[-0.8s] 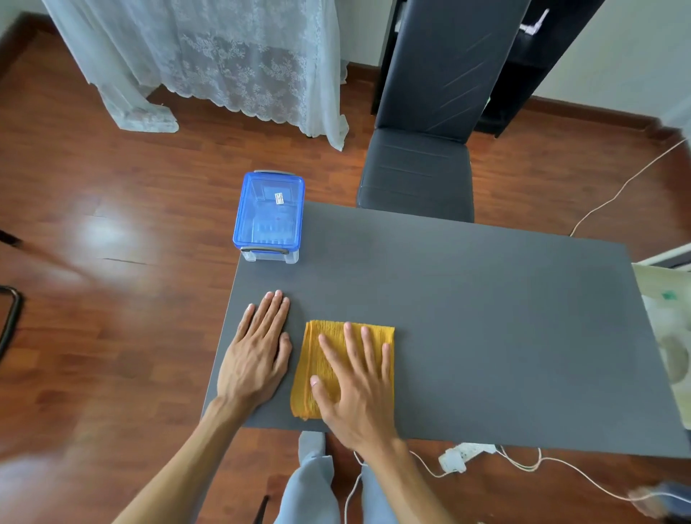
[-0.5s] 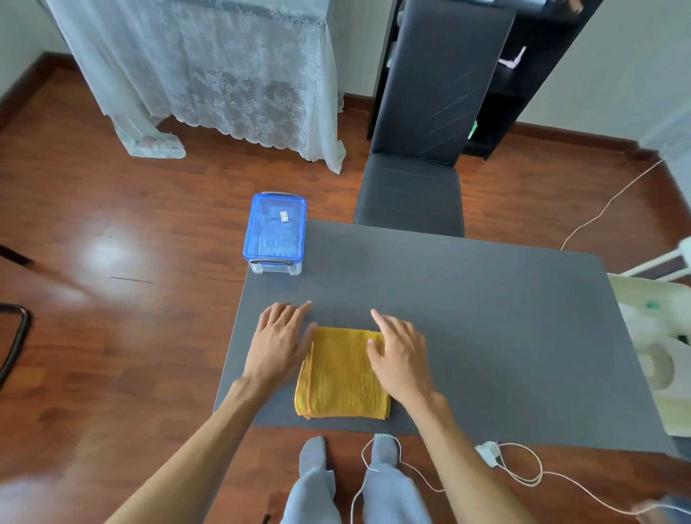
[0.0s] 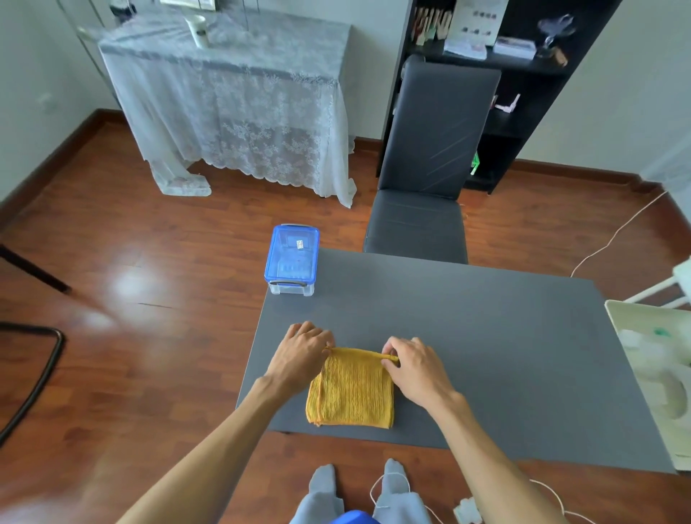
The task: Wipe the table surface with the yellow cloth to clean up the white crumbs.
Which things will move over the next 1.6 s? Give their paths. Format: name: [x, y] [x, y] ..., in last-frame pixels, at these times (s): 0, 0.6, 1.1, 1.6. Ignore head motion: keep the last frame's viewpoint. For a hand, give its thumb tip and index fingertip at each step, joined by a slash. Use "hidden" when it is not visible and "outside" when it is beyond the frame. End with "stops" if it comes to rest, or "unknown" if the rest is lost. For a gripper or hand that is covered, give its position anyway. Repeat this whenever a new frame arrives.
folded yellow cloth: [352, 388] [291, 394] [286, 382] [293, 374]
left hand: [332, 347]/[333, 341] [251, 372]/[262, 369] [259, 342]/[266, 339] [276, 380]/[269, 354]
right hand: [382, 360]/[385, 357] [328, 389]/[325, 384] [324, 347]/[320, 346] [311, 392]/[315, 353]

